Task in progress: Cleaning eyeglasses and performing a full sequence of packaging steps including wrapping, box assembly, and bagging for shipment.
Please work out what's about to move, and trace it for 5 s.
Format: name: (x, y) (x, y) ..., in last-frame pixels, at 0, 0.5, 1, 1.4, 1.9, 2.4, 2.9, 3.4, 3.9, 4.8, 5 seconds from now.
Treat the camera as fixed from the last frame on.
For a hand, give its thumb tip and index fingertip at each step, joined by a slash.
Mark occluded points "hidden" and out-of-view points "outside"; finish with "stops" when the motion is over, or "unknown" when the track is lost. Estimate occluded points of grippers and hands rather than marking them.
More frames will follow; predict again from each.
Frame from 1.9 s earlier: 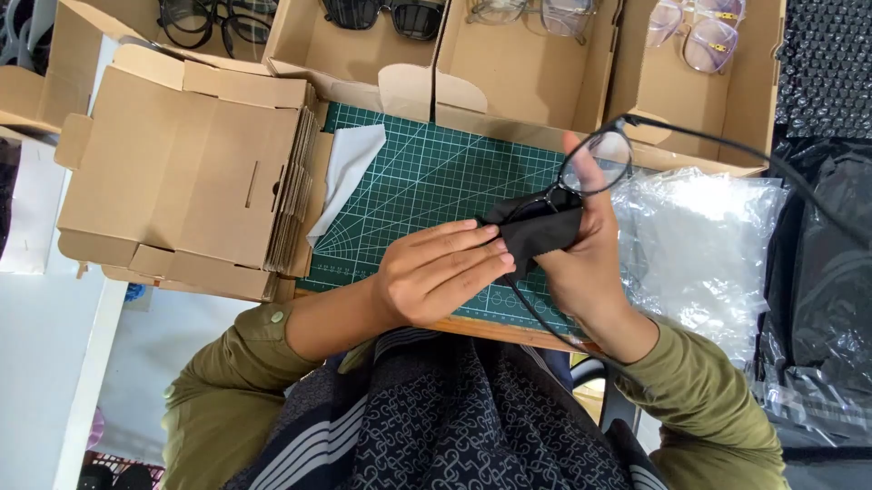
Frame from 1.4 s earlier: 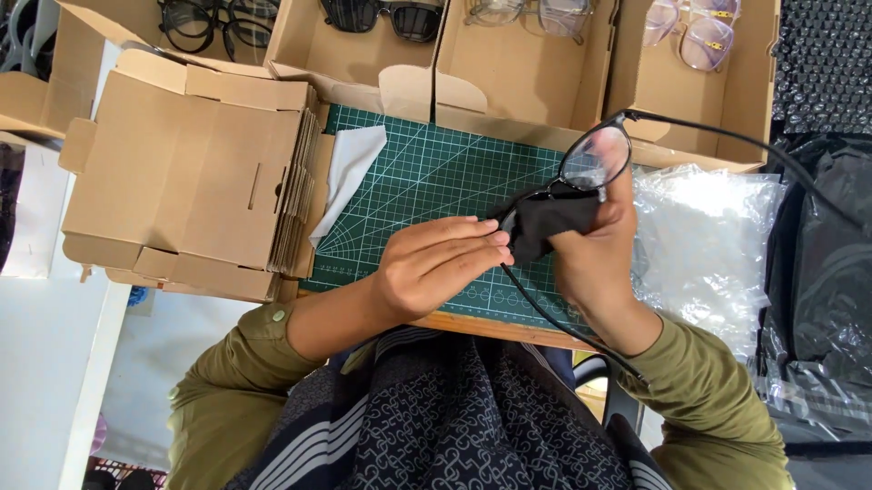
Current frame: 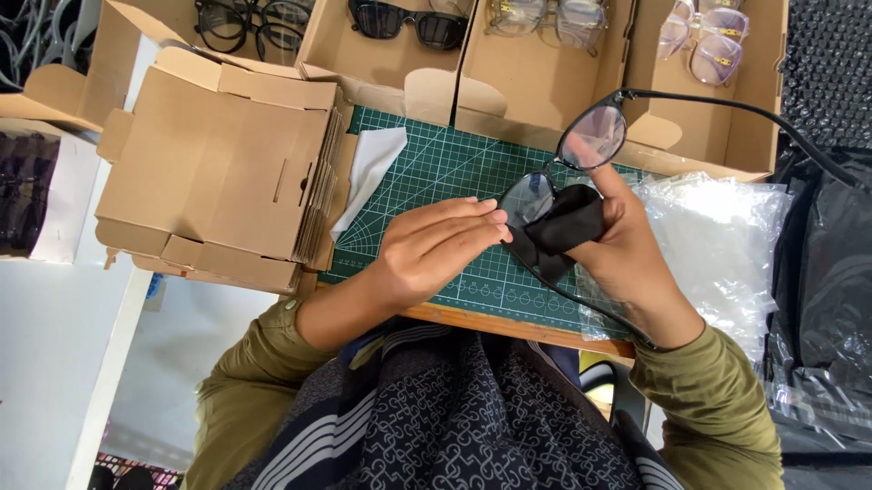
black-framed eyeglasses: (556, 166) (447, 158) (430, 165) (473, 195) (526, 187) (537, 169) (528, 221) (533, 225) (534, 223) (543, 211) (535, 201)
black cleaning cloth: (561, 229) (476, 247) (387, 217) (450, 224) stops
left hand: (506, 237)/(506, 231) (409, 225)/(391, 225) (399, 212)/(383, 219) (415, 243)/(402, 227) (457, 175)/(476, 166) (457, 182)/(477, 176) (462, 184)/(472, 157) (439, 184)/(452, 185) (440, 186)/(447, 184) (470, 195)/(472, 186) (469, 197)/(461, 185)
right hand: (546, 232)/(566, 138) (493, 274)/(445, 231) (433, 237)/(374, 179) (566, 206)/(600, 128) (597, 237)/(599, 226) (623, 190)/(621, 172) (621, 190)/(676, 153) (618, 198)/(603, 179) (625, 197)/(611, 173) (639, 185)/(668, 165) (630, 184)/(651, 177)

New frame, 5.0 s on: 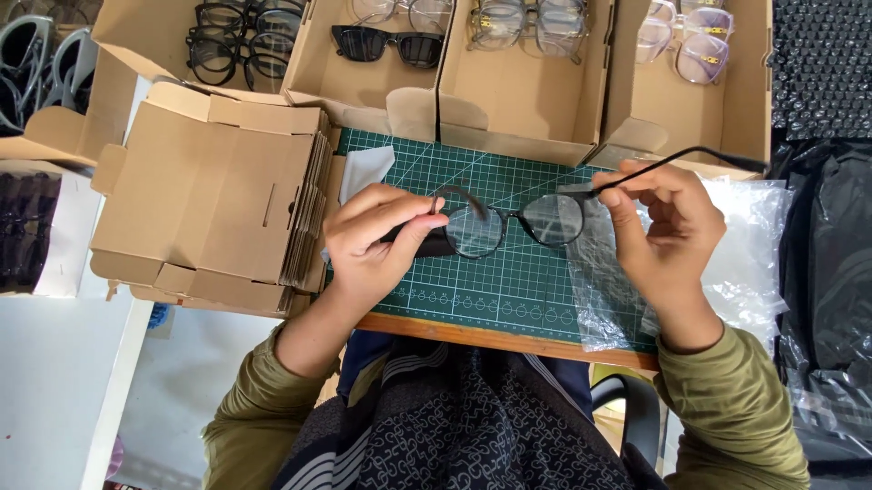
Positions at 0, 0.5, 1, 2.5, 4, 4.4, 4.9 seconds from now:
black-framed eyeglasses: (512, 216) (534, 218) (485, 228) (515, 204) (540, 249) (549, 252) (578, 267)
left hand: (444, 216)/(435, 205) (504, 257)/(518, 264) (466, 217)/(450, 187) (443, 217)/(446, 203) (467, 248)/(467, 203) (476, 244)/(488, 213) (519, 276)/(559, 268)
right hand: (609, 194)/(629, 185) (523, 302)/(534, 267) (599, 276)/(585, 285) (651, 218)/(651, 209) (529, 254)/(550, 213) (536, 233)/(538, 235) (574, 262)/(573, 271)

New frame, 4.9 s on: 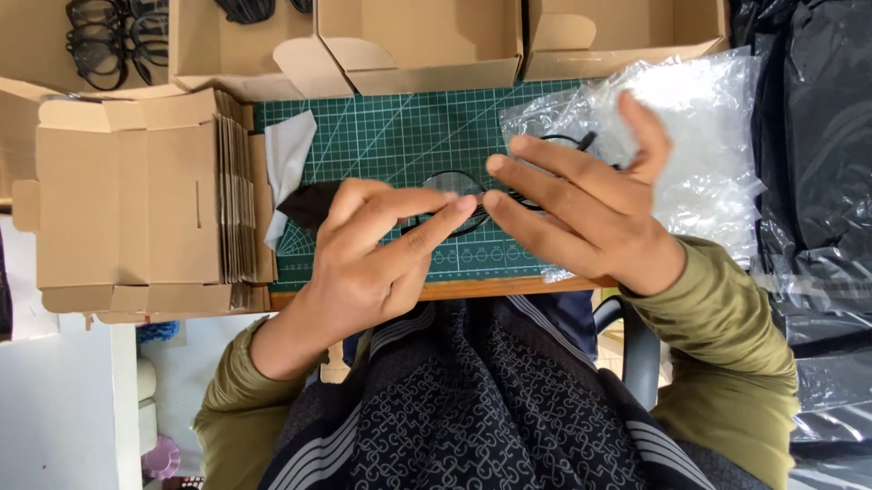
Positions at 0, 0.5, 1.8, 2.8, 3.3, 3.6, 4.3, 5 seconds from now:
black-framed eyeglasses: (493, 197) (734, 188) (733, 199) (525, 141) (501, 176) (521, 145) (473, 212) (452, 237)
clear plastic bag: hidden hidden (532, 200) (420, 225) (429, 241) (440, 225) (461, 230) (461, 203)
left hand: (429, 221)/(468, 203) (547, 240)/(581, 212) (557, 183)/(569, 122) (448, 186)/(444, 154) (478, 217)/(487, 175) (450, 186)/(472, 143) (465, 190)/(493, 153) (476, 205)/(477, 145)
right hand: (492, 192)/(491, 202) (712, 194)/(787, 167) (729, 236)/(802, 157) (532, 158)/(530, 115) (507, 197)/(493, 146) (580, 118)/(595, 63) (513, 150)/(513, 138) (492, 167)/(512, 139)

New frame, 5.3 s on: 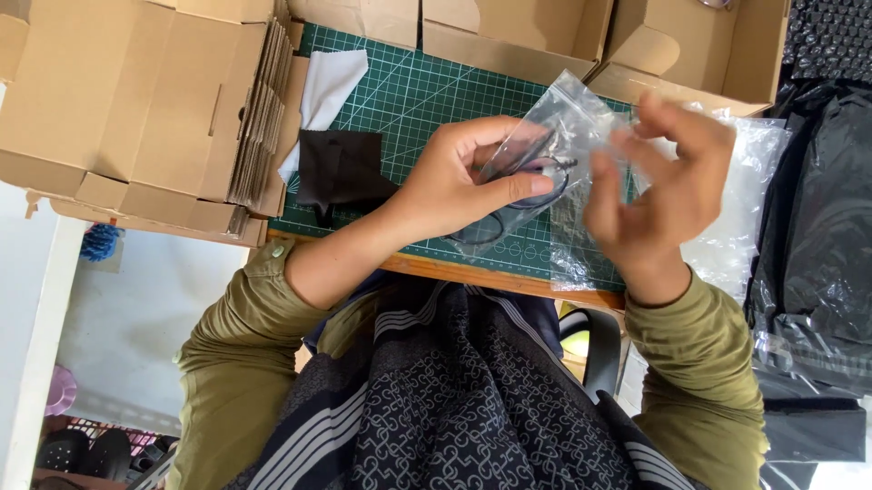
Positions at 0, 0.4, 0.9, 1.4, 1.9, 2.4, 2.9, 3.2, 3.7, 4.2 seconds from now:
black-framed eyeglasses: (507, 201) (524, 190) (553, 190) (736, 255) (746, 184) (748, 186) (725, 195) (712, 219) (696, 238) (492, 224)
clear plastic bag: (529, 170) (527, 174) (561, 188) (736, 255) (746, 184) (748, 186) (725, 195) (712, 219) (690, 235) (488, 217)
black bubble wrap sheet: (830, 38) (830, 38) (830, 38) (830, 38) (842, 25) (859, 18) (726, 21) (616, 24) (522, 100) (540, 123)
left hand: (545, 187)/(548, 130) (558, 203)/(509, 52) (575, 229)/(570, 175) (754, 352)/(814, 233) (792, 73)/(811, 82) (853, 42)/(849, 57) unknown
right hand: (609, 149)/(619, 131) (560, 181)/(566, 140) (568, 203)/(594, 147) (734, 256)/(765, 231) (777, 221)/(805, 208) (764, 227)/(796, 212) (759, 234)/(791, 224) (783, 249)/(811, 246) (776, 288)/(803, 281) (542, 226)/(561, 215)

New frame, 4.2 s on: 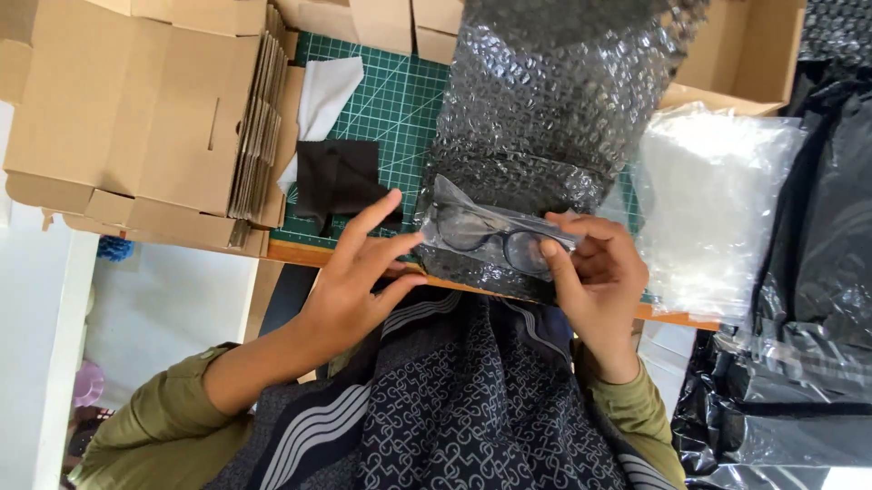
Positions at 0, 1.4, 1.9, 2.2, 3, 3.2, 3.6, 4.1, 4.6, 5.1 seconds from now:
clear plastic bag: (493, 231) (487, 254) hidden hidden hidden hidden hidden hidden hidden hidden
clear plastic bag: (624, 204) (624, 204) (624, 204) (635, 212) (663, 232) (687, 235) (701, 220) hidden hidden hidden
black bubble wrap sheet: (545, 136) (514, 149) (508, 164) (512, 165) (505, 162) (505, 164) (506, 163) (513, 163) (517, 164) (517, 174)
left hand: (428, 275)/(429, 234) (441, 263)/(432, 245) (440, 212)/(431, 194) (480, 260)/(478, 213) (457, 251)/(470, 215) (451, 245)/(469, 218) (453, 256)/(474, 218) (446, 267)/(480, 231) (455, 255)/(470, 198) (461, 217)/(455, 188)
right hand: (547, 240)/(567, 230) (532, 285)/(528, 255) (545, 245)/(565, 216) (551, 247)/(586, 218) (714, 210)/(706, 218) (721, 217)/(733, 216) (738, 219)/(741, 209) (534, 270)/(540, 230) (557, 259)/(562, 217) (552, 223)/(568, 210)

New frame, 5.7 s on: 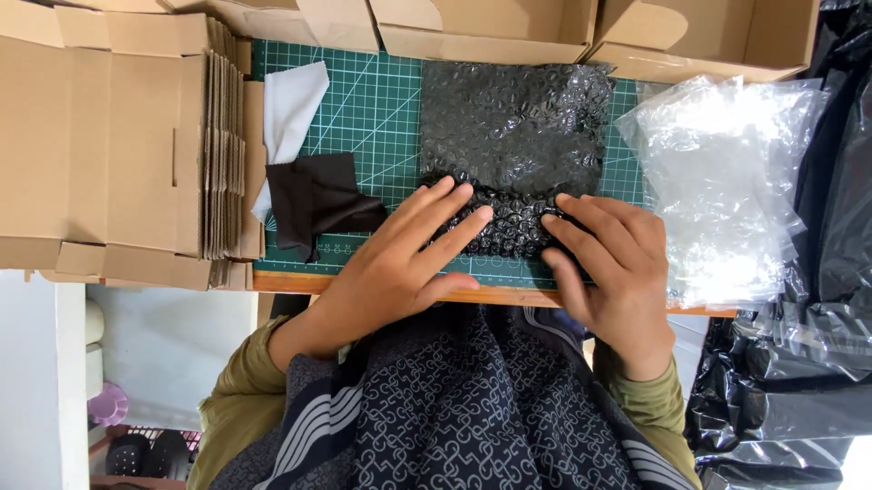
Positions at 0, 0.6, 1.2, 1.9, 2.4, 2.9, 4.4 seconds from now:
black bubble wrap sheet: (511, 166) (497, 189) (497, 205) (491, 205) (497, 213) (453, 192) hidden
flat cardboard box blank: (102, 147) (102, 147) (102, 147) (102, 147) (102, 147) (102, 147) (27, 118)
left hand: (472, 269)/(481, 213) (443, 289)/(461, 236) (446, 240)/(437, 199) (465, 303)/(460, 211) (453, 222)/(419, 175) (435, 219)/(448, 204) (388, 195)/(364, 153)
right hand: (547, 247)/(546, 221) (542, 274)/(545, 230) (550, 238)/(588, 214) (520, 261)/(534, 216) (541, 220)/(589, 187) (524, 204)/(570, 170) (59, 199)/(45, 180)

